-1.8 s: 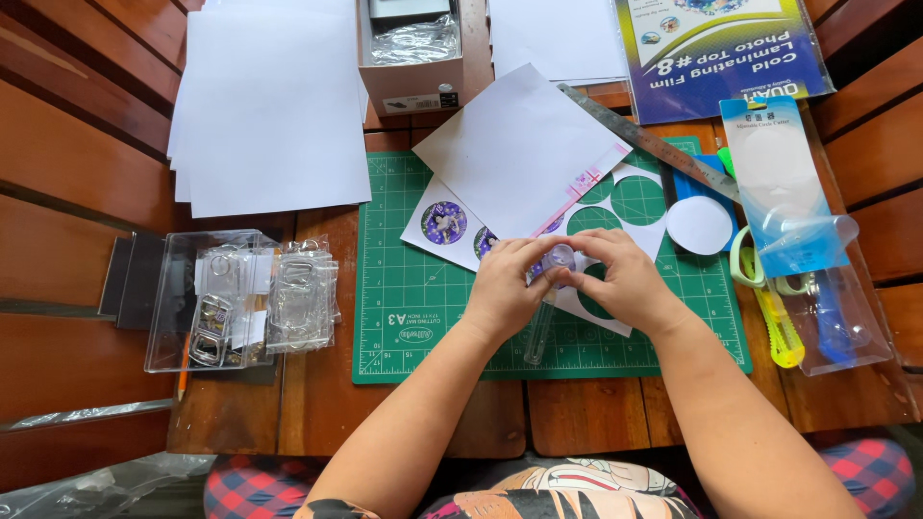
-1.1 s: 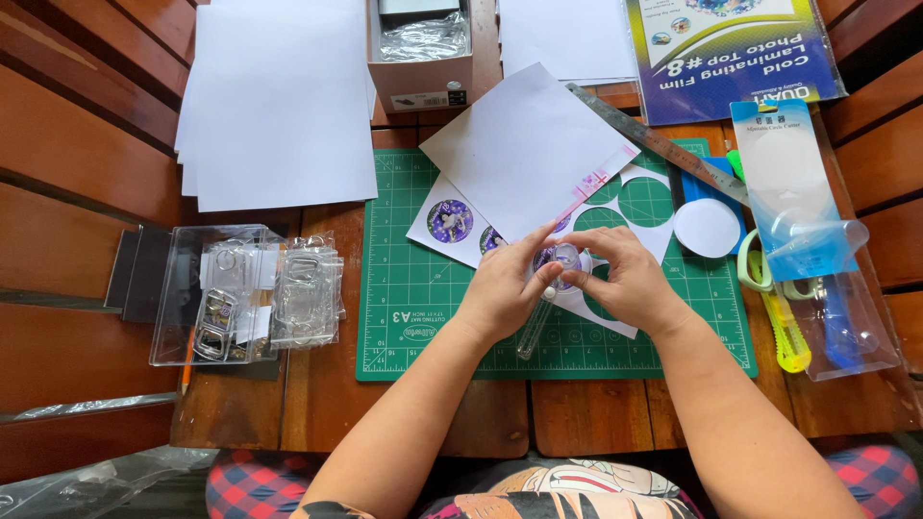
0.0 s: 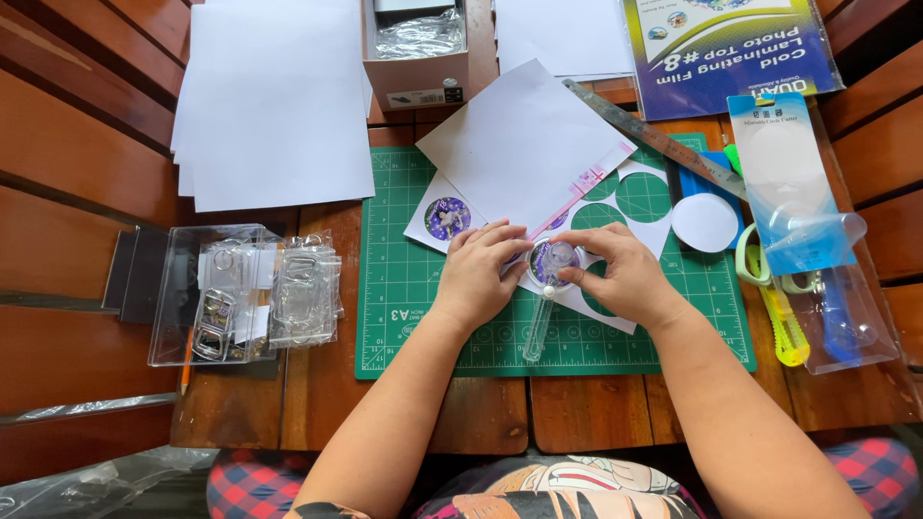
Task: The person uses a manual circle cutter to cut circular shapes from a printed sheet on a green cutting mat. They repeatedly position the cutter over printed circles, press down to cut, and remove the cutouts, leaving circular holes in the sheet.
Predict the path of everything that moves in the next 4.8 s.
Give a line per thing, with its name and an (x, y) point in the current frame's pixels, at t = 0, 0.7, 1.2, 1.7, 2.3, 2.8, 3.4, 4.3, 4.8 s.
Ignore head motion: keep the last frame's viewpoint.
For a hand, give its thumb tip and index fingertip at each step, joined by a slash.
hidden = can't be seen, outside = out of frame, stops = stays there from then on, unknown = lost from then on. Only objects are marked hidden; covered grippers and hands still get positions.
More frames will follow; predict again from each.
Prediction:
right hand: (557, 274)/(557, 238) (584, 267)/(579, 246) stops

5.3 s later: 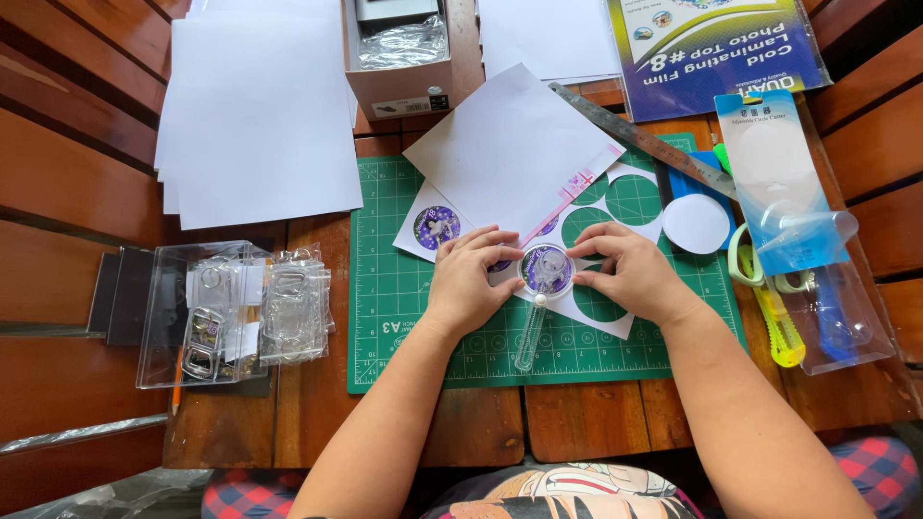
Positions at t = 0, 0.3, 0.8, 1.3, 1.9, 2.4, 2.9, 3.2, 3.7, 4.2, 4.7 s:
clear plastic circle cutter: (539, 297) (540, 298) (543, 302) (540, 302) (555, 287) (557, 288) (504, 256) (494, 261) (490, 253) hidden hidden
white paper with pink printed edge: (513, 153) (513, 153) (513, 153) (513, 153) (513, 153) (513, 153) (513, 153) (513, 153) (513, 153) (542, 120) (546, 128)
left hand: (521, 285)/(523, 258) (519, 287)/(526, 257) (552, 253)/(557, 249) (557, 262)/(564, 255) (565, 248)/(573, 247) (563, 242)/(577, 239) (564, 262)/(583, 262) (565, 244)/(573, 254) (552, 240)/(561, 252) (565, 236)/(565, 243) (566, 235)/(567, 247)
right hand: (574, 279)/(571, 256) (574, 279)/(571, 258) (577, 287)/(575, 270) (526, 371)/(527, 371) (466, 319)/(482, 330) (434, 326)/(450, 317) (618, 179)/(619, 173) (481, 249)/(454, 237) (479, 251)/(453, 243) (530, 207)/(528, 198) (598, 221)/(602, 219)

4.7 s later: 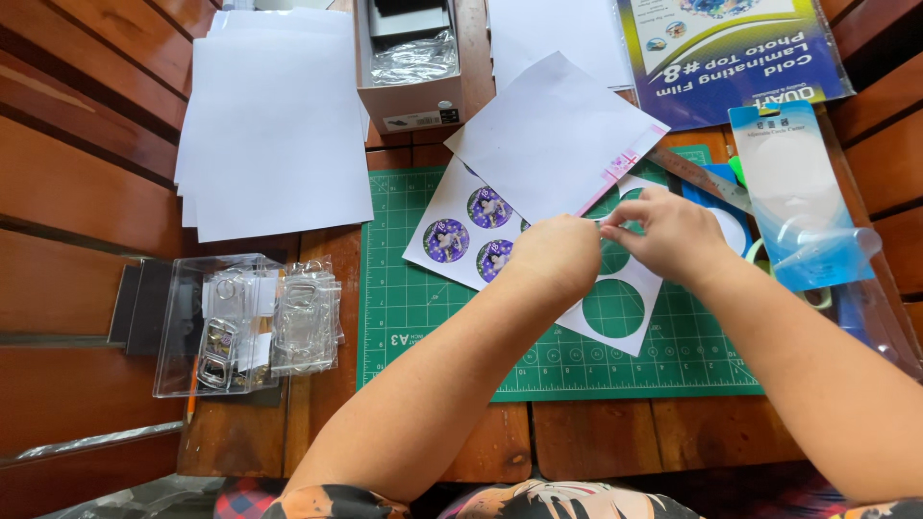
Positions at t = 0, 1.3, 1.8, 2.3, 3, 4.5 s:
clear plastic circle cutter: hidden (555, 309) (565, 300) (555, 287) (425, 296) (406, 306)
printed sheet with purple circles and holes: (512, 231) (512, 231) (512, 231) (512, 231) (512, 231) (550, 256)
left hand: (576, 247)/(578, 260) (558, 267)/(573, 268) (568, 267)/(573, 261) (567, 294)/(564, 256) (441, 289)/(420, 263) (581, 299)/(570, 283)
right hand: (609, 234)/(614, 231) (546, 384)/(544, 349) (508, 351)/(517, 346) (638, 322)/(654, 290) (645, 293)/(669, 267) (623, 308)/(619, 294)

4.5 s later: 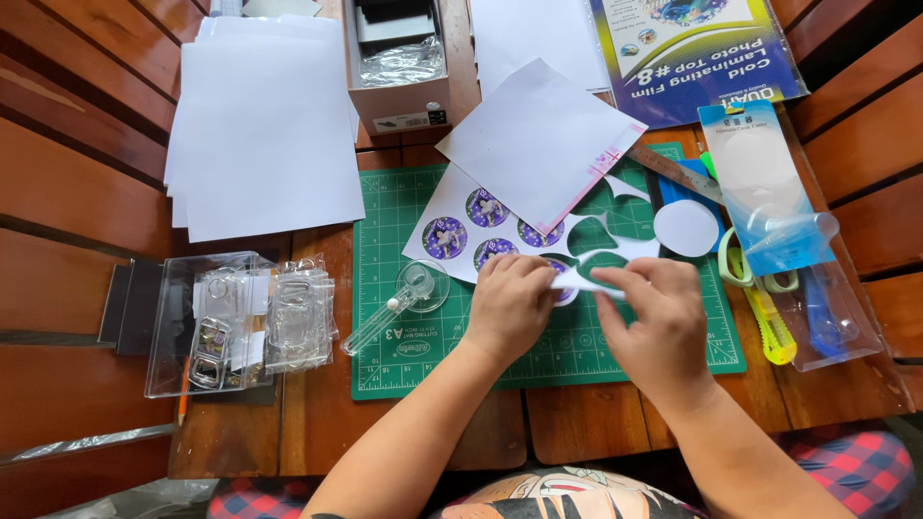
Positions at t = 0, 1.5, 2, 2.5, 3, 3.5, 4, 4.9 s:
printed sheet with purple circles and holes: (537, 245) (536, 227) (534, 229) (530, 218) (549, 243) (547, 244) (553, 240) (610, 204)
white paper with pink printed edge: (541, 144) (541, 144) (541, 144) (541, 144) (541, 144) (541, 144) (541, 144) (526, 125)
round purple printed cutout: (558, 281) (550, 283) (563, 287) (687, 224) stops
left hand: (566, 288)/(556, 274) (521, 247)/(535, 253) (517, 245)/(534, 257) (510, 247)/(531, 256) (571, 307)/(561, 273) (493, 228)/(456, 199) (514, 224)/(452, 190) (564, 293)/(557, 253)
right hand: (607, 294)/(602, 279) (567, 284)/(569, 280) (582, 287)/(583, 276) (697, 235)/(694, 238) (692, 238)/(685, 230) (625, 258)/(664, 227) (666, 219)/(656, 188) (691, 99)/(662, 108)

